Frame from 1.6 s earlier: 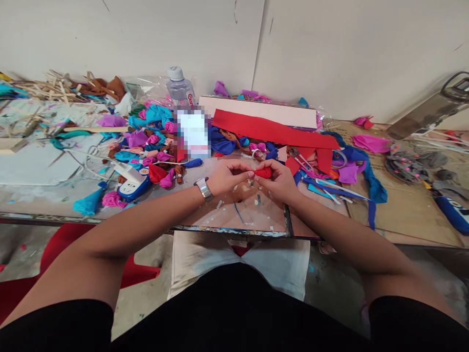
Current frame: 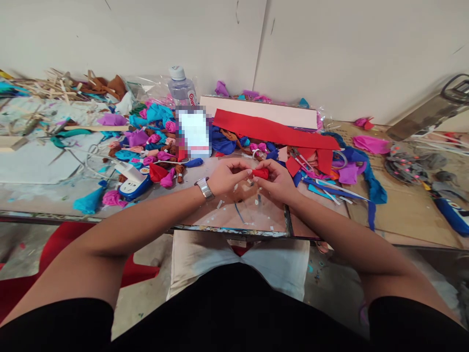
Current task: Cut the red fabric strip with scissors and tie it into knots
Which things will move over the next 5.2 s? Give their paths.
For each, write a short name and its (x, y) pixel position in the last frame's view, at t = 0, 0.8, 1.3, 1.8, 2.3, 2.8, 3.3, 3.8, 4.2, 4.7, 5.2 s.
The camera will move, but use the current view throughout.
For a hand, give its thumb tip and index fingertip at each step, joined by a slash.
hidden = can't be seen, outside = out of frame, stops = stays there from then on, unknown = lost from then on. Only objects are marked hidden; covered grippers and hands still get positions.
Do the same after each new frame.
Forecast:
left hand: (255, 171)/(251, 174) (257, 174)/(252, 171) (257, 175)/(254, 171) (257, 173)/(253, 170) (256, 173)/(252, 170) (256, 172)/(252, 169) (256, 176)/(254, 168) (252, 176)/(253, 175) (257, 173)/(253, 179) (256, 180)/(255, 189) (257, 183)/(255, 191)
right hand: (253, 179)/(257, 171) (252, 181)/(257, 170) (254, 178)/(259, 168) (254, 179)/(259, 169) (259, 175)/(262, 167) (258, 176)/(263, 165) (254, 179)/(257, 167) (252, 180)/(254, 167) (253, 180)/(255, 166) (256, 190)/(252, 178) (256, 190)/(254, 181)

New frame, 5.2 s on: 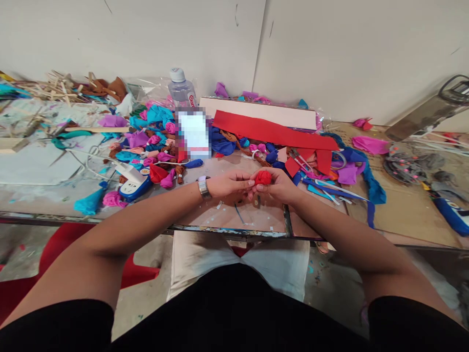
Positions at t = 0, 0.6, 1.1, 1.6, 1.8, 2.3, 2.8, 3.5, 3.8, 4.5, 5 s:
small red fabric flower: (263, 178) (266, 172) (266, 173) (264, 168) (262, 169) (261, 170) (259, 161) (248, 149) (245, 150) (252, 162) (255, 171)
left hand: (256, 183)/(254, 192) (257, 181)/(253, 191) (257, 180)/(254, 190) (259, 181)/(253, 188) (259, 181)/(255, 188) (259, 182)/(256, 187) (256, 172)/(252, 178) (252, 164)/(247, 167) (251, 164)/(245, 166) (255, 173)/(248, 174) (254, 172)/(249, 174)
right hand: (256, 190)/(253, 181) (259, 183)/(254, 178) (258, 183)/(254, 178) (257, 177)/(253, 173) (257, 176)/(252, 170) (256, 178)/(254, 171) (255, 179)/(254, 167) stops

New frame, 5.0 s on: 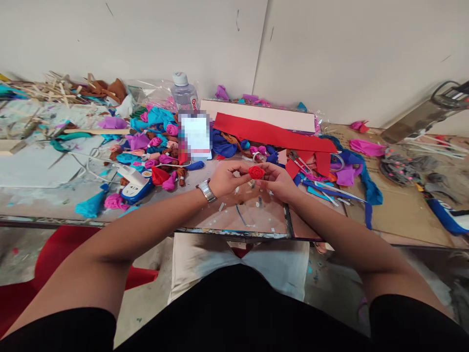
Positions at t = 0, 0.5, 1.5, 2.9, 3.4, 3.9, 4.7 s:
small red fabric flower: (256, 173) (249, 159) (207, 150) (163, 167) stops
left hand: (256, 175)/(251, 176) (250, 166)/(245, 169) (256, 222)/(249, 216) stops
right hand: (255, 184)/(254, 170) (246, 173)/(250, 153) (206, 159)/(207, 152) (165, 172)/(166, 169) (166, 175)/(163, 168) (180, 170)/(171, 158) (256, 143)/(256, 128)

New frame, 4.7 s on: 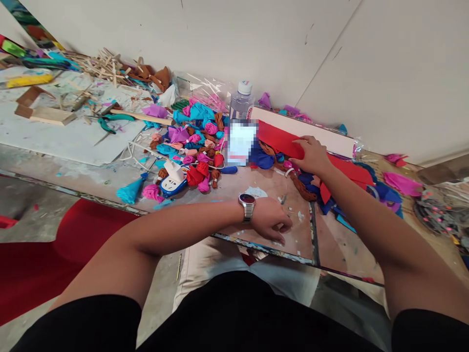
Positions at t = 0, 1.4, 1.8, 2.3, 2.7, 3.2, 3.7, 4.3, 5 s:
long red fabric strip: (306, 154) hidden (323, 184) (309, 193) (300, 192) (304, 199) (301, 196) (298, 189) (299, 193)
left hand: (285, 245)/(280, 232) (302, 210)/(298, 203) (301, 210)/(295, 206) (301, 194)/(285, 204) (301, 199)/(294, 191) (301, 203)/(302, 189) (302, 200)/(296, 184) (294, 191)/(287, 178) (306, 208)/(284, 205)

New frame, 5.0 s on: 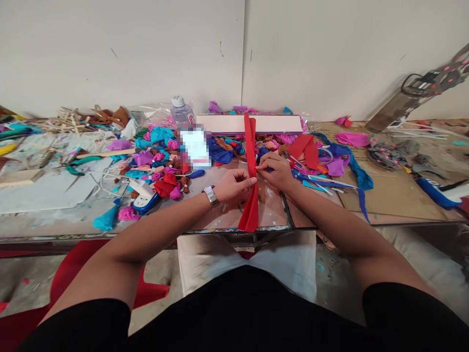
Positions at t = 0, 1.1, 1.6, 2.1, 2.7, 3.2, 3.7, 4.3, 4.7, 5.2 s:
long red fabric strip: (251, 170) (258, 167) (256, 155) (242, 154) (241, 168) (254, 125) (254, 157) (255, 157) (259, 160) (253, 151)
scissors: hidden hidden hidden hidden hidden hidden hidden hidden (298, 147) (279, 203)
left hand: (259, 180)/(247, 186) (254, 180)/(250, 172) (250, 176)/(254, 178) (233, 160)/(247, 167) (242, 173)/(244, 171) (241, 163)/(251, 157) (235, 168)/(239, 154) (238, 174)/(248, 158) (245, 185)/(262, 165) (245, 164)/(247, 164)

